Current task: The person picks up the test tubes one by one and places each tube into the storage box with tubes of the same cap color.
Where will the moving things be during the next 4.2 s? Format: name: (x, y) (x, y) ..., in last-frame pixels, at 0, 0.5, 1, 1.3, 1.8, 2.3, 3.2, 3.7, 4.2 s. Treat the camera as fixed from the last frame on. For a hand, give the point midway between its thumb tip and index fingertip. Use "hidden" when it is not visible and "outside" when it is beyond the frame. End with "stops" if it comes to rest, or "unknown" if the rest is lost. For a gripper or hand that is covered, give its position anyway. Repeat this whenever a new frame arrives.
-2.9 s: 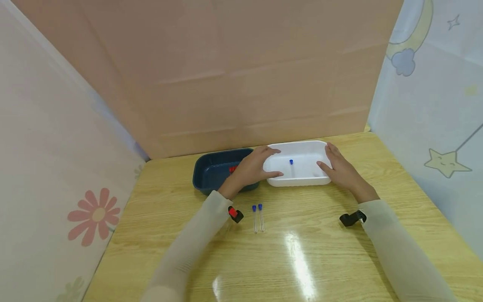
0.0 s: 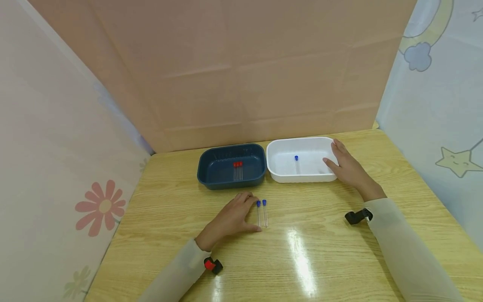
blue-capped test tube: (260, 214) (262, 210) (264, 203) (266, 197) (273, 185) (282, 175) (287, 163) (289, 158) (291, 160)
left hand: (264, 217) (266, 213) (268, 205) (271, 198) (279, 186) (287, 175) (293, 163) (294, 158) (297, 162)

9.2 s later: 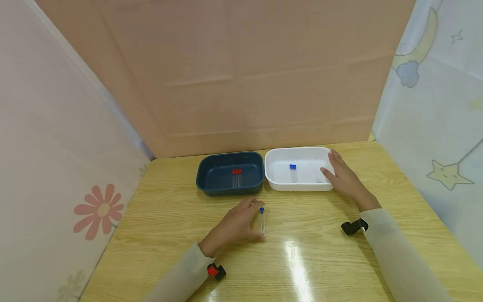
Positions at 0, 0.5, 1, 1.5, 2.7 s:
blue-capped test tube: (263, 221) (263, 221) (262, 221) (266, 216) (280, 176)
left hand: (269, 224) (268, 222) (268, 223) (271, 218) (287, 178)

